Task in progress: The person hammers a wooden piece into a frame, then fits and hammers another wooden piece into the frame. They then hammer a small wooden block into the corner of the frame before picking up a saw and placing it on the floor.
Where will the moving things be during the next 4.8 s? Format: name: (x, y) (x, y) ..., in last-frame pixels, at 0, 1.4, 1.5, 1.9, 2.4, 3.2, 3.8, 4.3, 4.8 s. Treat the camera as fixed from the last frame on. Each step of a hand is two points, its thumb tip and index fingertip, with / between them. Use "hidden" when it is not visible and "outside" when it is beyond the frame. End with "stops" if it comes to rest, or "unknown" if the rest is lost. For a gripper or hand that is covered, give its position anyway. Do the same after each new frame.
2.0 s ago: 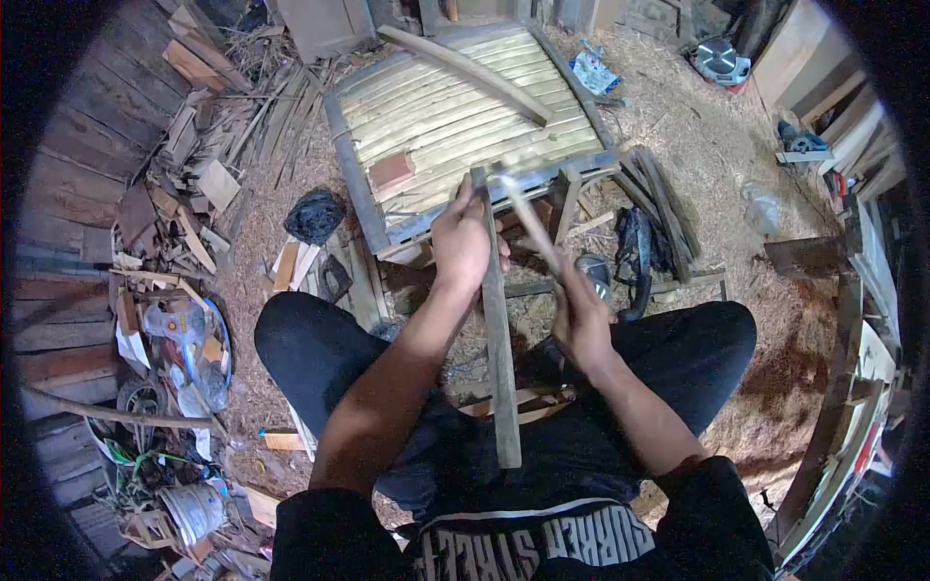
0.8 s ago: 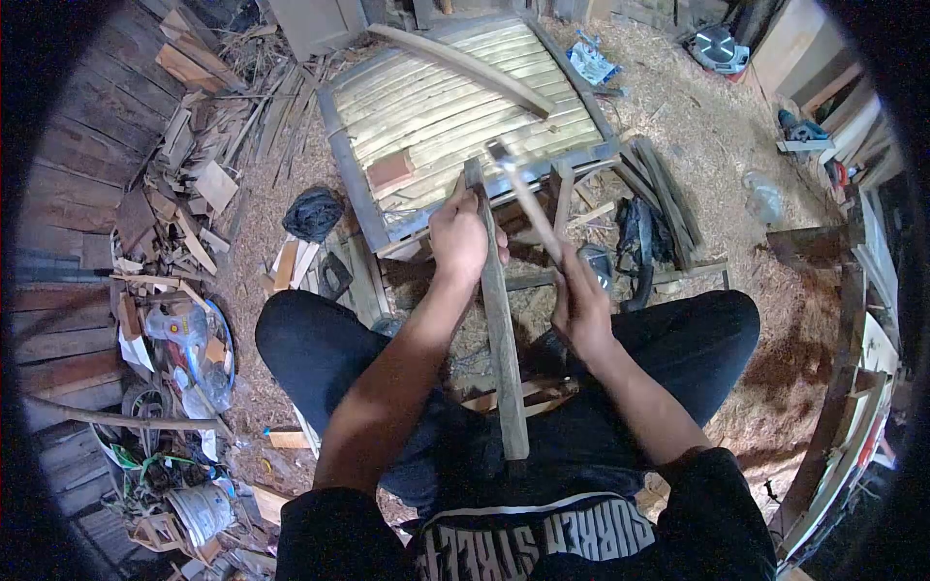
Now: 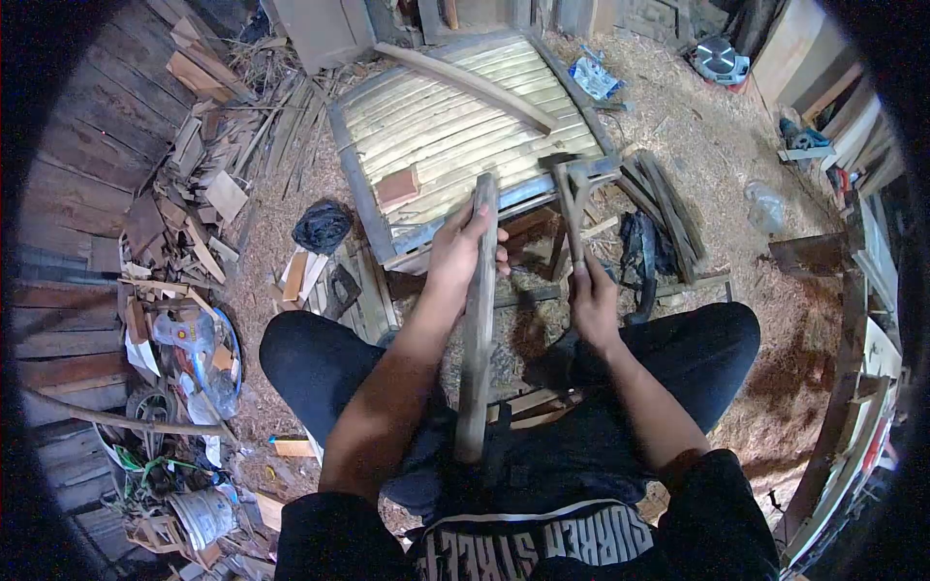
long weathered wooden stick: (480, 314) (448, 312) (447, 311) (445, 313) (458, 319) (485, 328) (483, 327) (467, 326) (454, 313)
wooden-handled hammer: (573, 228) (543, 224) (559, 218) (535, 225) (569, 215) (539, 236) (548, 240) (572, 241) (583, 231)
left hand: (481, 202)/(482, 196) (464, 213)/(471, 209) (463, 212)/(470, 207) (462, 213)/(475, 224) (461, 228)/(457, 207) (485, 223)/(472, 201) (477, 223)/(463, 202) (481, 223)/(490, 215) (476, 227)/(485, 204)
right hand: (577, 267)/(577, 250) (575, 252)/(566, 220) (570, 259)/(555, 228) (565, 261)/(552, 230) (596, 267)/(590, 236) (578, 319)/(568, 269) (575, 321)/(565, 269) (586, 299)/(591, 260) (598, 274)/(596, 243)

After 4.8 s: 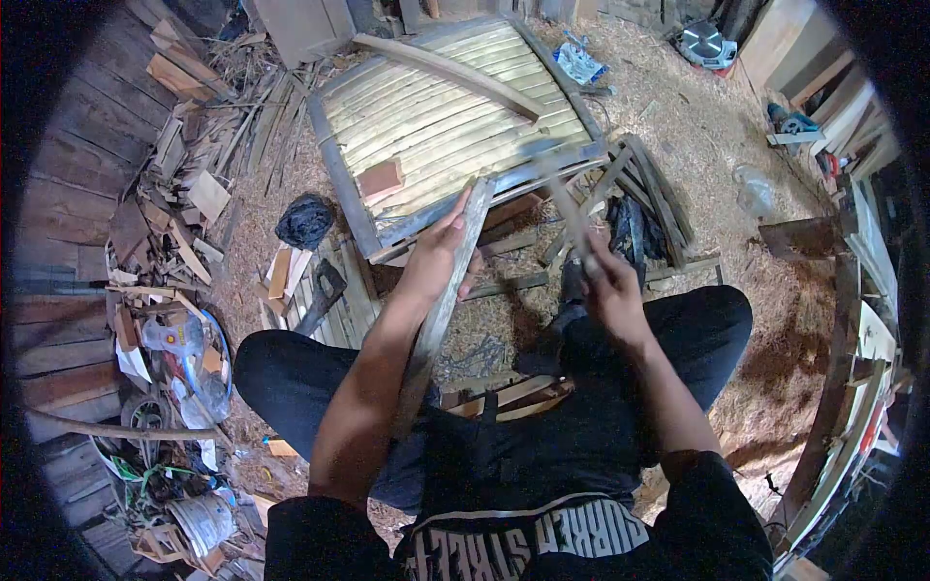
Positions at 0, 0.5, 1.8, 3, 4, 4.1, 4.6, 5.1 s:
long weathered wooden stick: (440, 305) (435, 305) (476, 315) (446, 300) (479, 311) (471, 315) (473, 315) (466, 307)
wooden-handled hammer: (571, 216) (565, 218) (525, 231) (583, 213) (567, 233) (549, 240) (571, 234) (548, 233)
left hand: (461, 216)/(469, 192) (455, 220)/(465, 195) (472, 214)/(460, 185) (470, 222)/(473, 194) (486, 227)/(475, 192) (482, 223)/(470, 193) (475, 214)/(469, 192) (467, 206)/(464, 190)
right hand: (587, 260)/(584, 228) (584, 263)/(578, 236) (563, 303)/(557, 254) (590, 265)/(588, 232) (586, 302)/(588, 253) (579, 316)/(577, 265) (576, 320)/(586, 267) (580, 311)/(571, 260)

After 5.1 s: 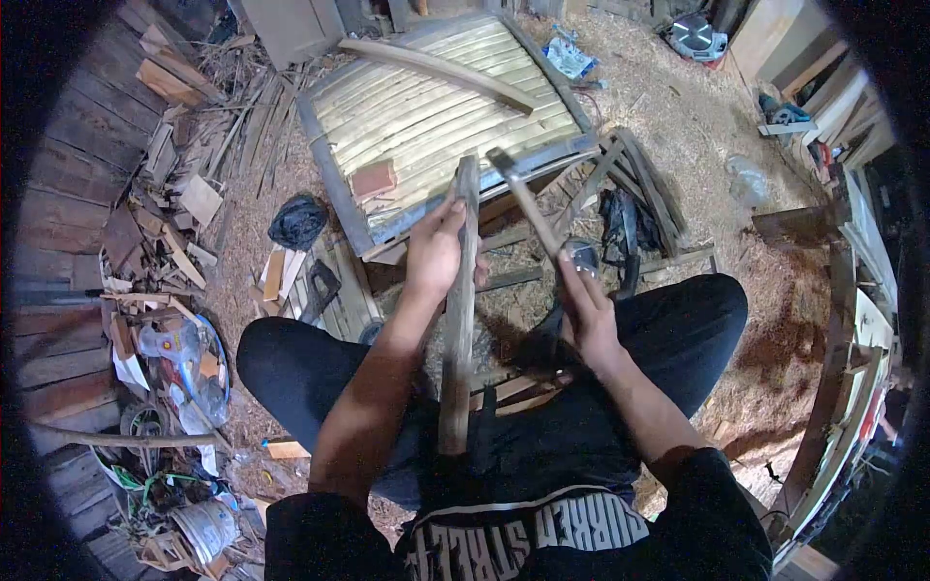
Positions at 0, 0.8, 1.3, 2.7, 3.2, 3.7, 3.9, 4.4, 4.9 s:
long weathered wooden stick: (461, 302) (437, 309) (431, 310) (447, 305) (425, 296) (418, 297) (420, 299) (440, 300) (447, 305)
wooden-handled hammer: (541, 227) (575, 210) (567, 207) (534, 225) (529, 220) (520, 215) (517, 217) (538, 205) (530, 218)
left hand: (459, 202)/(455, 186) (449, 215)/(460, 194) (437, 215)/(449, 195) (453, 220)/(449, 197) (422, 214)/(446, 215) (421, 214)/(445, 214) (418, 217)/(444, 213) (431, 219)/(448, 210) (444, 207)/(438, 185)
right hand: (575, 304)/(565, 253) (585, 265)/(577, 235) (568, 270)/(558, 242) (564, 296)/(556, 243) (561, 265)/(552, 230) (550, 259)/(536, 228) (556, 254)/(543, 223) (557, 265)/(545, 232) (564, 296)/(553, 246)

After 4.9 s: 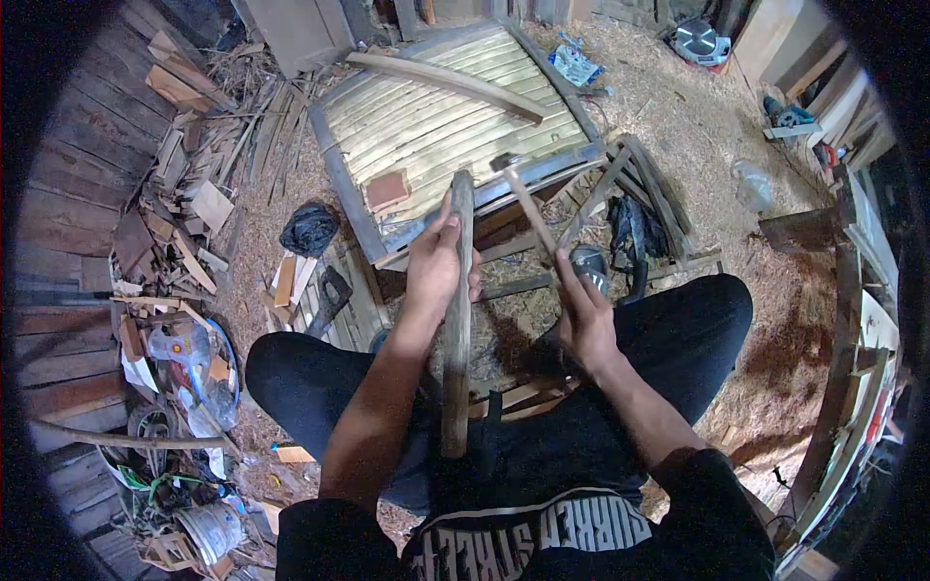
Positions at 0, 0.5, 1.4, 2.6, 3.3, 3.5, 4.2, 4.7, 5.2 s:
long weathered wooden stick: (458, 311) (451, 309) (435, 309) (446, 313) (441, 313) (438, 313) (372, 299) (404, 302) (412, 307)
wooden-handled hammer: (539, 225) (541, 225) (560, 216) (531, 226) (526, 227) (527, 219) (524, 197) (528, 213) (500, 225)
left hand: (455, 215)/(449, 194) (451, 214)/(451, 206) (448, 227)/(453, 199) (453, 225)/(442, 199) (448, 217)/(445, 204) (442, 213)/(453, 214) (399, 217)/(434, 210) (412, 223)/(442, 219) (420, 227)/(445, 218)
right hand: (572, 301)/(561, 253) (567, 298)/(560, 248) (564, 270)/(559, 241) (565, 310)/(556, 260) (566, 305)/(549, 262) (560, 298)/(549, 247) (584, 256)/(556, 205) (546, 257)/(541, 220) (519, 267)/(517, 229)

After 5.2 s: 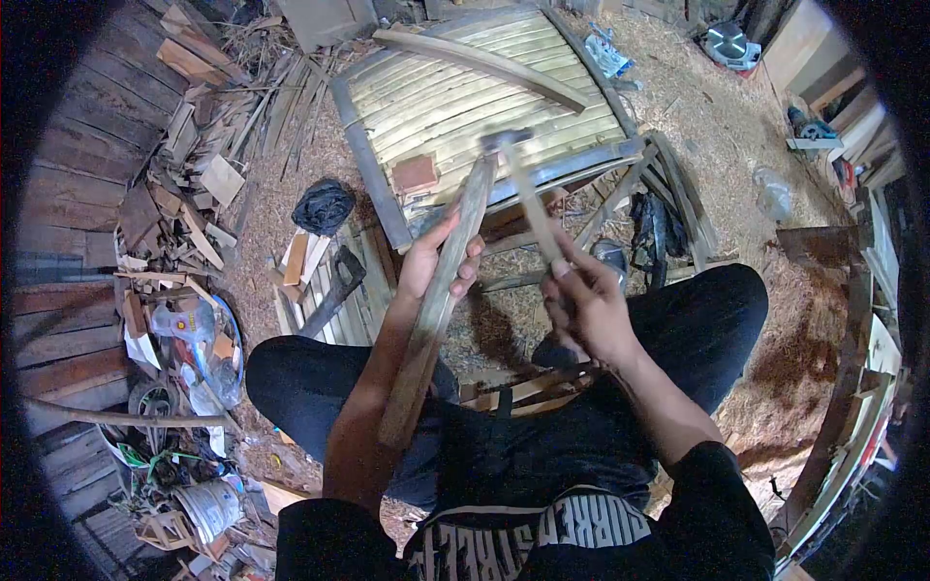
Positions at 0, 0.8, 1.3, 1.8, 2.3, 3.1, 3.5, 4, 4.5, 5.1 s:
long weathered wooden stick: (437, 298) (443, 300) (443, 299) (439, 301) (443, 296) (443, 300) (439, 292) (438, 292) (438, 289) (502, 314)
wooden-handled hammer: (538, 218) (526, 231) (531, 230) (520, 229) (555, 218) (511, 230) (553, 180) (520, 137) (514, 134) (528, 154)
left hand: (451, 213)/(476, 205) (450, 211)/(468, 200) (449, 211)/(463, 192) (442, 210)/(464, 198) (446, 209)/(462, 192) (447, 213)/(456, 193) (453, 210)/(447, 187) (454, 210)/(446, 193) (457, 212)/(451, 192) (540, 268)/(540, 250)
right hand: (556, 264)/(554, 223) (551, 275)/(550, 236) (539, 278)/(538, 237) (535, 281)/(534, 237) (556, 262)/(563, 221) (534, 278)/(530, 234) (564, 222)/(573, 197) (542, 168)/(546, 143) (565, 161)/(569, 141) (654, 247)/(655, 244)

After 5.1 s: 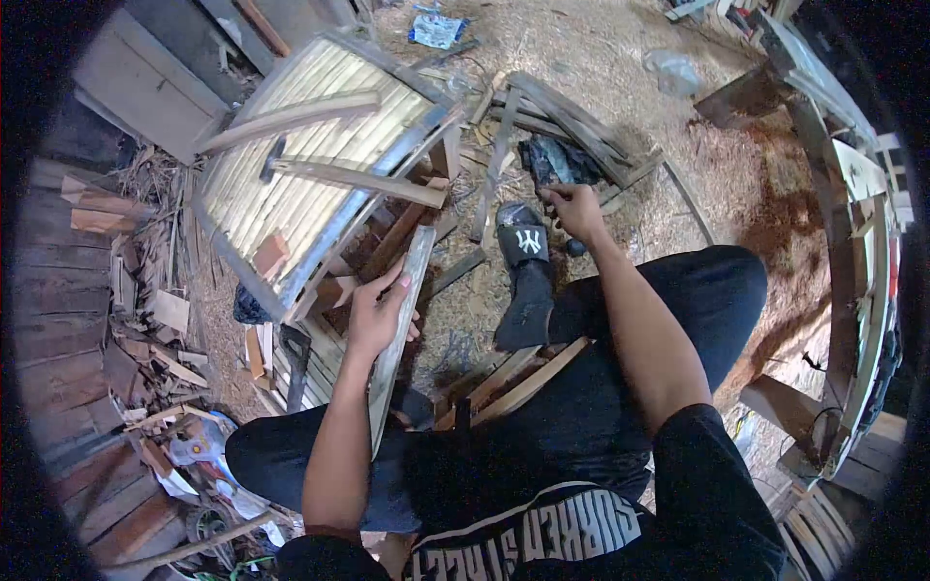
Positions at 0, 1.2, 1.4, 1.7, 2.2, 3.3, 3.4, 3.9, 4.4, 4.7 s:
long weathered wooden stick: (395, 337) (422, 233) (422, 235) (433, 217) (419, 240) (307, 269) (306, 248) (288, 251) (302, 249) (303, 246)
joined wooden frame piece: (496, 163) (498, 146) (499, 147) (498, 147) (515, 153) (448, 200) (450, 205) (415, 215) (412, 204) (410, 205)
left hand: (408, 279)/(409, 259) (435, 203)/(434, 203) (434, 204)/(430, 205) (440, 205)/(438, 186) (424, 226)/(419, 243) (331, 257)/(320, 243) (318, 244)/(309, 217) (327, 240)/(318, 187) (339, 233)/(341, 180) (340, 231)/(341, 182)
right hand: (544, 190)/(546, 186) (490, 164)/(503, 167) (491, 164)/(508, 162) (485, 163)/(502, 163) (503, 164)/(509, 153) (444, 233)/(442, 204) (438, 237)/(439, 212) (432, 230)/(423, 202) (420, 227)/(415, 200) (419, 222)/(411, 197)

